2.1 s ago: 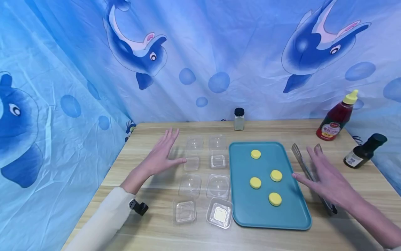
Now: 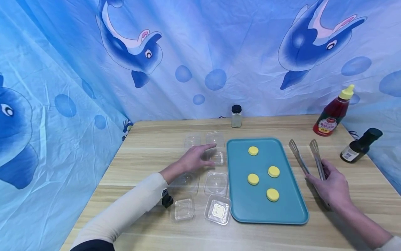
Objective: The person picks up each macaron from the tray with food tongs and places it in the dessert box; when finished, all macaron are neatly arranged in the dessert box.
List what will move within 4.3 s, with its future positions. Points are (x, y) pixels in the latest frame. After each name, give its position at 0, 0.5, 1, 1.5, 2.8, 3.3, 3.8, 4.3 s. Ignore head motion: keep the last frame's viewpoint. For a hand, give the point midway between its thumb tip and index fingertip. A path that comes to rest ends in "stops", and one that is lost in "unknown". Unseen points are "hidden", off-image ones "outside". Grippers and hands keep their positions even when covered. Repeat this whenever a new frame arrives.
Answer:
metal food tongs: (315, 169) (310, 164) (289, 152) (277, 157) (271, 154) (247, 153) (238, 155) (237, 154)
yellow macaron: (253, 151) (253, 151) (253, 151) (253, 151) (248, 147) (225, 149) (216, 154) (217, 157)
right hand: (318, 168) (314, 166) (294, 159) (283, 162) (276, 158) (253, 157) (242, 159) (240, 158)

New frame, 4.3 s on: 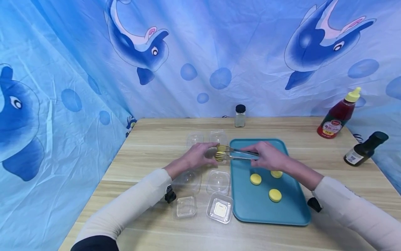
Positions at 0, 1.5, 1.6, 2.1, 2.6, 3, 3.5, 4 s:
metal food tongs: (240, 153) (273, 158) (274, 161) (282, 175) (283, 181) (283, 181) (284, 182) (281, 174)
yellow macaron: (256, 179) (256, 179) (256, 179) (256, 179) (256, 179) (256, 179) (256, 179) (252, 171)
left hand: (215, 154) (207, 151) (204, 150) (191, 153) (187, 156) (187, 157) unknown
right hand: (243, 157) (276, 162) (279, 164) (286, 178) (288, 184) (288, 185) (289, 186) (287, 179)

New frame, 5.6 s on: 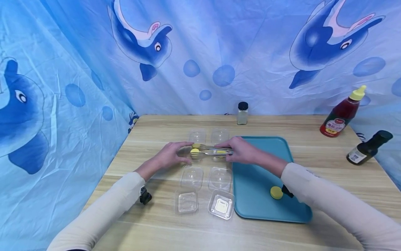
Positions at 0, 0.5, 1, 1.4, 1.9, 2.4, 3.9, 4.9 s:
metal food tongs: (214, 151) (210, 150) (209, 150) (209, 151) (209, 151) (209, 151) (277, 161) (300, 175)
left hand: (188, 154) (189, 154) (189, 154) (189, 154) (189, 154) (189, 154) (200, 158) (220, 206)
right hand: (218, 152) (214, 152) (212, 152) (211, 153) (210, 152) (209, 153) (283, 164) (308, 181)

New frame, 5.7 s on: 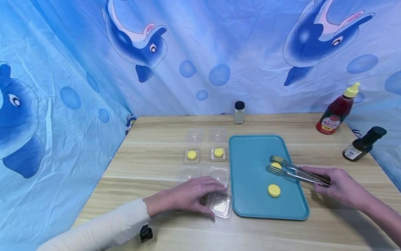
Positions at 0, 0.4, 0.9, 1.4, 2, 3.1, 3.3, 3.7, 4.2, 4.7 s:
metal food tongs: (300, 173) (301, 173) (296, 169) (274, 183) (250, 199) (245, 197) (245, 197) (244, 197) (244, 197) (251, 197)
yellow macaron: (276, 168) (276, 167) (271, 163) (246, 180) (223, 201) (221, 202) stops
right hand: (307, 180) (308, 180) (304, 176) (279, 187) (252, 201) (247, 198) (247, 199) (248, 199) (246, 199) (255, 199)

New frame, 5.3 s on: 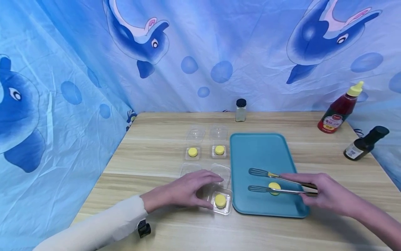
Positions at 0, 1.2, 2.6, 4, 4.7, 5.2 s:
metal food tongs: (283, 185) (301, 189) (299, 187) (234, 182) (209, 187) (208, 188)
yellow macaron: (274, 188) (274, 188) (270, 184) (207, 186) (186, 192) (190, 194)
left hand: (215, 196) (185, 200) (187, 198) stops
right hand: (287, 189) (307, 195) (305, 192) (237, 183) (212, 188) (211, 189)

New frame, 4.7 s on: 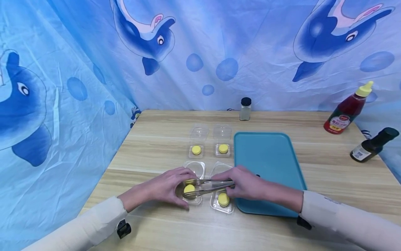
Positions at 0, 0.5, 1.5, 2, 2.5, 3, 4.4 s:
metal food tongs: (213, 185) (212, 186) (211, 186) (211, 186) (217, 186) (244, 171) (317, 156)
right hand: (215, 186) (214, 187) (213, 188) (213, 190) (221, 185) (248, 173) (325, 162)

